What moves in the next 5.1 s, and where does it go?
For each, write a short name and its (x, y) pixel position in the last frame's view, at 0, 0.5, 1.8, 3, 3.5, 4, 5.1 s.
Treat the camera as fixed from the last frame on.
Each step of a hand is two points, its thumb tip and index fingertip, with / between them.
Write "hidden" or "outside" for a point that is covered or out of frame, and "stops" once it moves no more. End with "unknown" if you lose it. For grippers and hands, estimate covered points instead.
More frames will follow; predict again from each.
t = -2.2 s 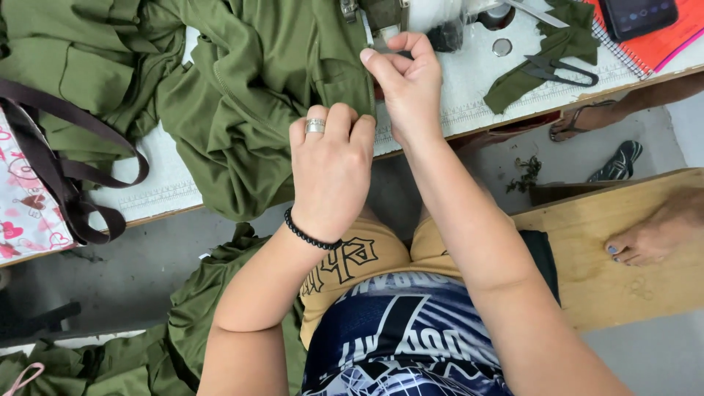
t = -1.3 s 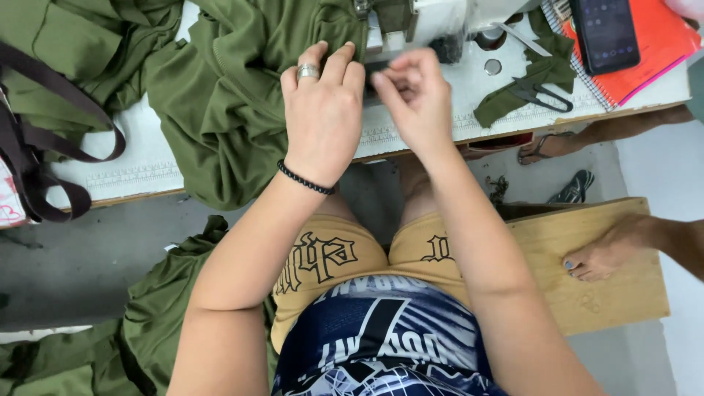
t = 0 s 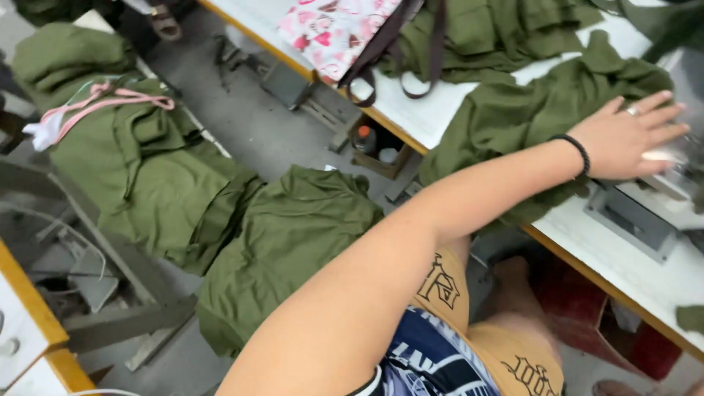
olive green shirt: (528, 116) (535, 121) (527, 144) (526, 121) (526, 121) (526, 121) (533, 143)
left hand: (670, 165)/(689, 125) (695, 159)/outside (518, 86)/(517, 98) (307, 43)/outside unknown

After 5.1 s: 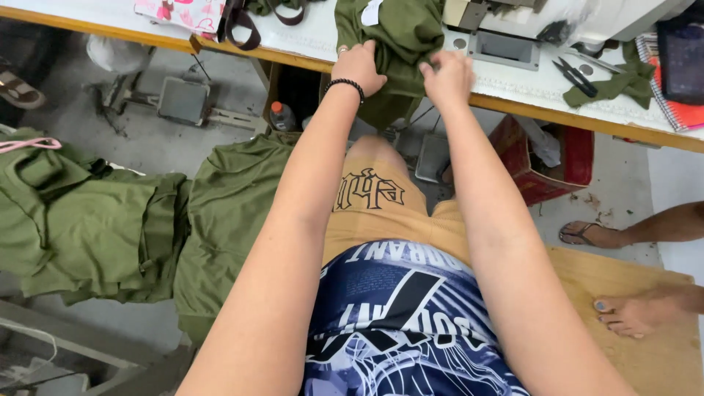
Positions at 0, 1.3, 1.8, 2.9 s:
olive green shirt: (394, 44) (343, 123) (337, 139) outside
left hand: (385, 77)/(372, 51) (207, 20)/(161, 36) outside (404, 18)/(421, 1)
right hand: (422, 63)/(430, 61) (657, 18)/(635, 25) (561, 51)/(558, 52) (487, 51)/(501, 36)

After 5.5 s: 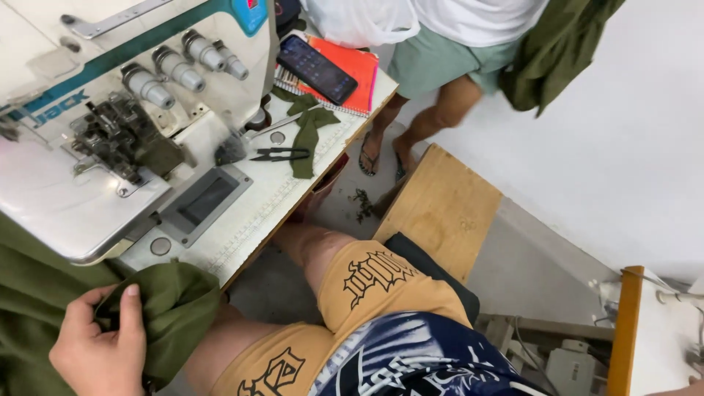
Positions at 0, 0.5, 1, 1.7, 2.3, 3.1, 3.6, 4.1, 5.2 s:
olive green shirt: (99, 308) (74, 316) (43, 326) outside outside outside (14, 310) stops
olive green fabric strip: (305, 145) (305, 145) (305, 145) (305, 145) (305, 145) (310, 146) (287, 192) (253, 262) (267, 268)

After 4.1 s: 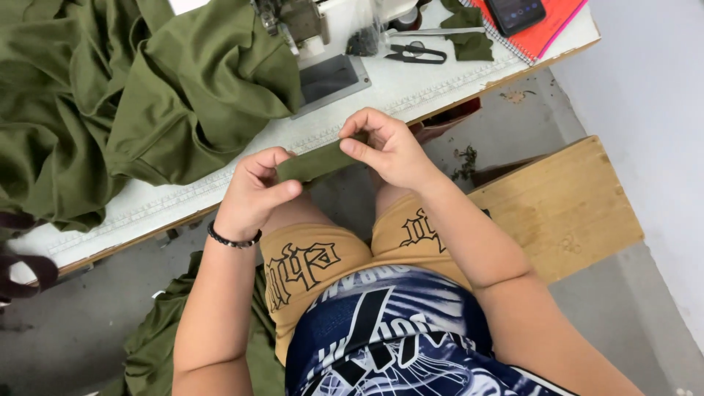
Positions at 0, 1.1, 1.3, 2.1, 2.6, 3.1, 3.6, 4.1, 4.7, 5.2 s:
olive green shirt: (160, 105) (160, 105) (160, 105) (109, 114) (98, 117) (112, 113) (121, 115) (126, 118) (106, 117) (89, 119)
olive green fabric strip: (319, 162) (324, 173) (311, 167) (272, 70) (283, 81) (285, 94) (281, 111) (281, 122) (274, 112) (270, 113)
left hand: (307, 181)/(297, 173) (323, 173)/(315, 151) (311, 167)/(308, 159) (268, 54)/(268, 45) (278, 96)/(278, 86) (267, 83)/(272, 99) (258, 115)/(276, 124) (259, 119)/(276, 116) (286, 123)/(266, 110) (264, 124)/(249, 118)
right hand: (343, 144)/(342, 134) (331, 150)/(324, 133) (318, 171)/(309, 132) (284, 93)/(302, 107) (296, 83)/(316, 84) (303, 104)/(318, 86) (307, 118)/(318, 107) (310, 121)/(317, 116) (307, 121)/(323, 109) (310, 115)/(290, 121)

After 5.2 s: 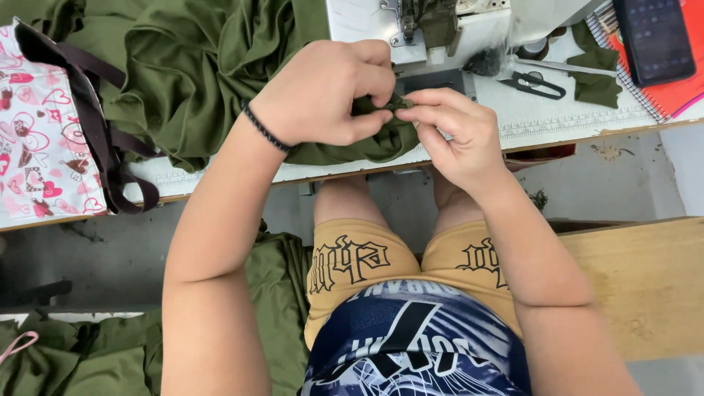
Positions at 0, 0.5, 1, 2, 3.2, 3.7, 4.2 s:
olive green shirt: (220, 77) (225, 81) (227, 80) (254, 75) (248, 82) stops
olive green fabric strip: (396, 107) (388, 107) (388, 104) (393, 127) (385, 132) (386, 127) (387, 117)
left hand: (380, 115)/(369, 107) (373, 102)/(361, 96) (373, 94)/(357, 88) (378, 109)/(379, 126) (389, 131)/(384, 119) (395, 132)/(383, 123) (380, 126)/(364, 111)
right hand: (422, 118)/(402, 119) (393, 119)/(395, 112) (404, 110)/(411, 103) (407, 116)/(438, 100) (401, 142)/(431, 133) (407, 135)/(415, 145) (425, 119)/(404, 122)

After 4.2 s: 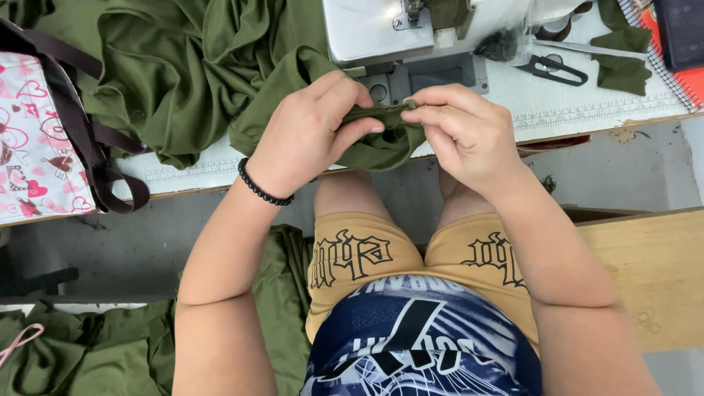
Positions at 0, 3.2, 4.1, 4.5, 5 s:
olive green shirt: (225, 77) (193, 75) (205, 76) (200, 72) (204, 57)
olive green fabric strip: (387, 112) (381, 36) (358, 49) (361, 18) (422, 57)
right hand: (429, 113)/(406, 118) (364, 65)/outside (359, 104)/(408, 40) (367, 84)/(413, 29) (431, 123)/(438, 122)

